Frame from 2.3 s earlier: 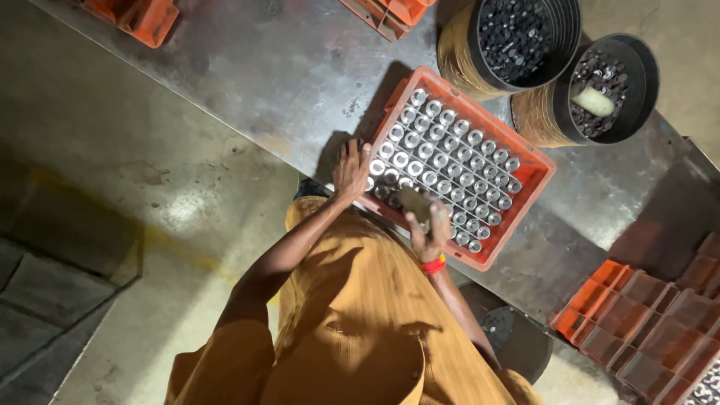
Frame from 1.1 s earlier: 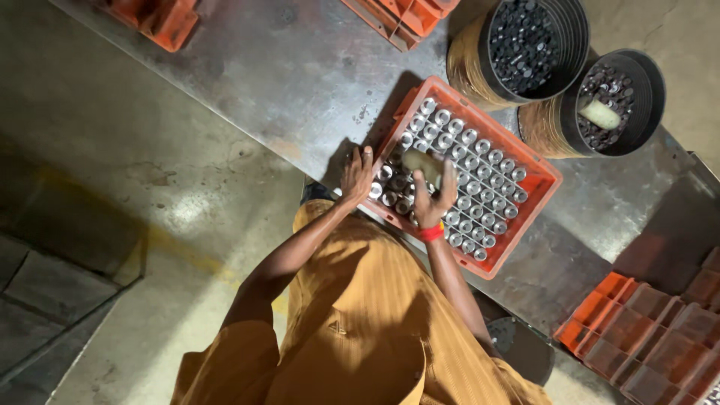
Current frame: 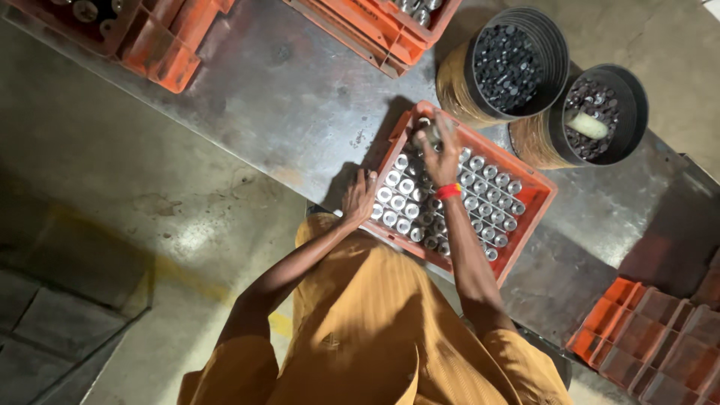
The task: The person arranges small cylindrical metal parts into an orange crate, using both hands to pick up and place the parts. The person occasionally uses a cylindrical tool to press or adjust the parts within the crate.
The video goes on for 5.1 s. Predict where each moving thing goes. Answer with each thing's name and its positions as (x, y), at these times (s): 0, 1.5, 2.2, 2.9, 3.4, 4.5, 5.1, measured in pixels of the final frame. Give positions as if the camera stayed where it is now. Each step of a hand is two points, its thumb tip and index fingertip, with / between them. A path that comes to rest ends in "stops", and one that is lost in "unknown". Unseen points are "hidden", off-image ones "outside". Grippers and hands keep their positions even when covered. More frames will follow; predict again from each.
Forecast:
pale cylindrical pressing tool: (432, 134) (448, 151) (444, 249) (503, 198) (482, 174) (467, 150) (498, 92)
left hand: (375, 178)/(369, 168) (372, 173)/(364, 168) (359, 171)/(353, 168) (351, 164)/(346, 159) (356, 165)/(349, 161) (371, 179)/(367, 170) (366, 173)/(357, 160)
right hand: (430, 130)/(451, 109) (439, 153)/(461, 135) (445, 256)/(461, 243) (498, 201)/(526, 187) (485, 172)/(507, 155) (457, 152)/(485, 135) (476, 118)/(479, 107)

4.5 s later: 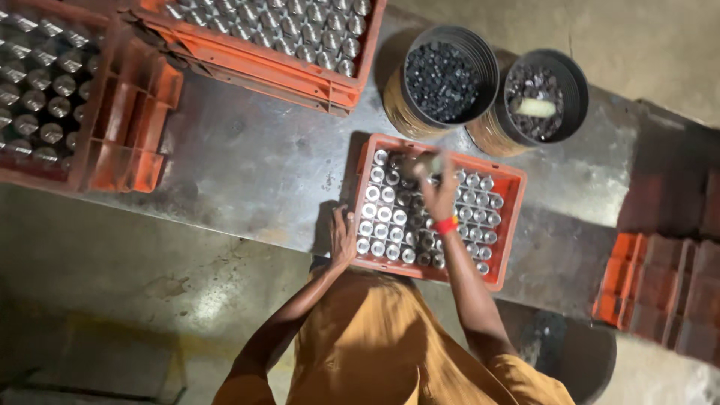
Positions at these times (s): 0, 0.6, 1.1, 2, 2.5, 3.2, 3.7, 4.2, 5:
pale cylindrical pressing tool: (429, 164) (440, 104) stops
shiny metal cylinder: hidden hidden hidden (379, 229) (378, 229) (402, 235) hidden hidden hidden
left hand: (351, 213)/(345, 205) (343, 209)/(332, 200) (356, 240)/(361, 231) (366, 247)/(360, 234) (360, 235)/(359, 220) (368, 229)/(362, 216) (362, 217)/(358, 202) (369, 203)/(362, 189) (361, 213)/(361, 198)
right hand: (419, 168)/(440, 146) (427, 133)/(427, 122) (377, 254)/(375, 243) (384, 252)/(387, 241) (381, 235)/(383, 226) (397, 231)/(398, 227) (381, 219)/(384, 211) (376, 214)/(379, 206) (382, 225)/(384, 214)

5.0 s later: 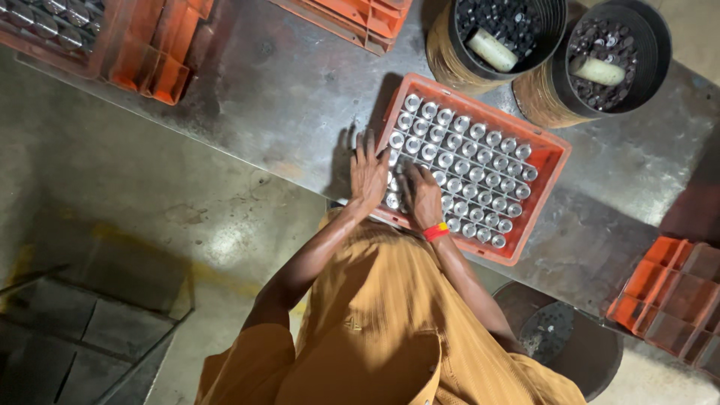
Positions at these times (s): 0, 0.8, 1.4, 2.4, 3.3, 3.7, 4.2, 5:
shiny metal cylinder: hidden (420, 126) (420, 126) (420, 126) (432, 139) hidden hidden hidden
shiny metal cylinder: (429, 110) (429, 110) (429, 110) (429, 110) (429, 110) (430, 108) (474, 112) hidden
left hand: (384, 164)/(387, 148) (391, 147)/(391, 145) (394, 145)/(393, 128) (394, 149)/(405, 132) (411, 128)/(410, 110) (408, 104)/(409, 84) (412, 80)/(408, 78) (411, 117)/(424, 91)
right hand: (404, 177)/(407, 167) (423, 161)/(427, 153) (413, 150)/(417, 142) (419, 153)/(422, 139) (422, 144)/(436, 129) (428, 112)/(435, 102) (495, 99)/(489, 90) (469, 131)/(473, 122)

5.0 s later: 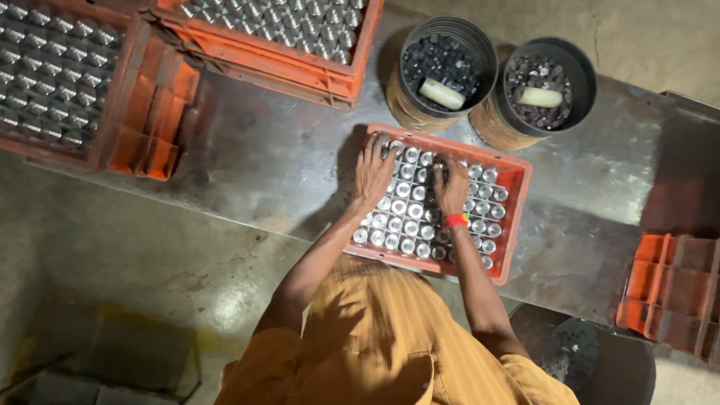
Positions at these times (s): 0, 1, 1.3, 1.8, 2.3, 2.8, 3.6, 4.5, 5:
shiny metal cylinder: hidden (428, 159) (467, 166) hidden hidden hidden hidden hidden hidden
shiny metal cylinder: hidden hidden hidden (426, 176) (454, 180) hidden hidden hidden hidden
shiny metal cylinder: hidden hidden hidden hidden hidden (417, 192) (434, 209) hidden hidden
left hand: (384, 161)/(390, 137) (421, 155)/(411, 135) (408, 143)/(405, 132) (406, 169)/(410, 157) (412, 161)/(405, 154) (399, 184)/(408, 168) (400, 197)/(399, 185) (395, 197)/(394, 190) (395, 231)/(391, 216)
right hand: (437, 166)/(439, 157) (420, 154)/(426, 146) (483, 148)/(478, 143) (432, 173)/(438, 163) (468, 171)/(466, 162) (429, 190)/(433, 179) (422, 208)/(431, 199) (433, 219)/(436, 212) (407, 236)/(414, 228)

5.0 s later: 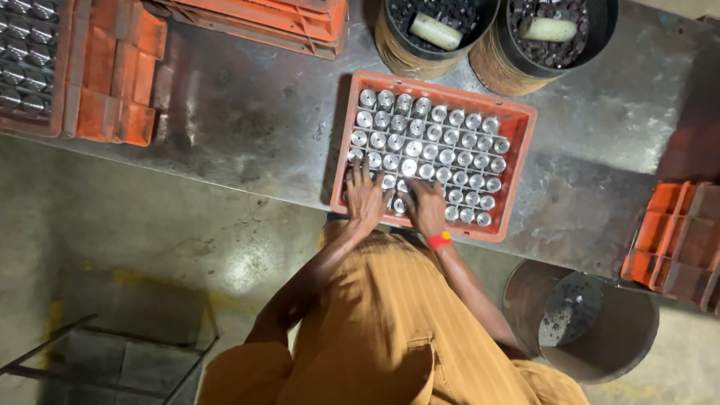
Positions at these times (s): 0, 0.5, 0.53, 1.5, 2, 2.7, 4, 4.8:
shiny metal cylinder: (404, 186) (440, 192) (432, 197) hidden hidden hidden hidden hidden
shiny metal cylinder: (401, 205) (401, 205) (401, 205) (445, 200) (417, 205) hidden hidden hidden
left hand: (390, 188)/(385, 172) (387, 184)/(385, 169) (387, 187)/(386, 172) (389, 188)/(389, 181) (388, 197)/(393, 186) (450, 104)/(439, 90) (432, 128)/(425, 119) (433, 151)/(426, 135)
right hand: (402, 192)/(409, 183) (441, 180)/(438, 179) (434, 183)/(433, 183) (453, 194)/(454, 189) (416, 198)/(416, 188) (466, 112)/(471, 102) (490, 141)/(490, 134) (446, 159)/(454, 152)

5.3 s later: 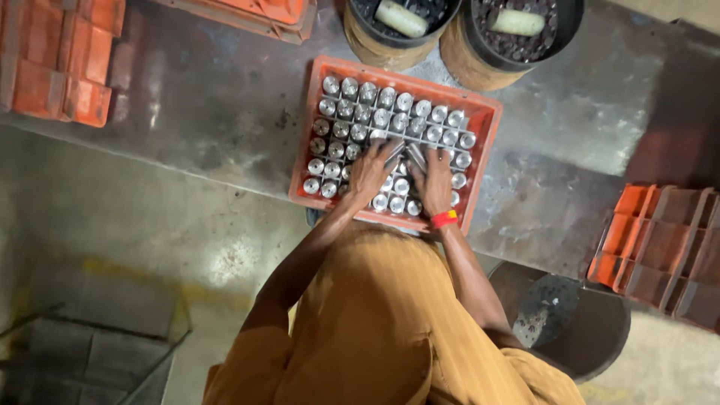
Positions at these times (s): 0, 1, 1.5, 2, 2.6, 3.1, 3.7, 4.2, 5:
shiny metal cylinder: hidden hidden hidden (433, 192) (403, 187) hidden hidden hidden hidden
shiny metal cylinder: hidden hidden hidden hidden (396, 207) (415, 210) (402, 205) hidden hidden
left hand: (396, 160)/(396, 140) (374, 178)/(379, 161) (372, 195)/(371, 171) (370, 173)/(367, 159) (373, 204)/(386, 192) (386, 206)/(384, 198) (384, 210)/(389, 199) (444, 108)/(437, 89) (426, 122)/(433, 102)
right hand: (415, 164)/(425, 149) (405, 180)/(408, 170) (392, 203)/(397, 186) (439, 186)/(437, 179) (406, 205)/(409, 193) (426, 215)/(427, 205) (408, 211)/(406, 198) (446, 113)/(450, 101) (446, 124)/(451, 105)

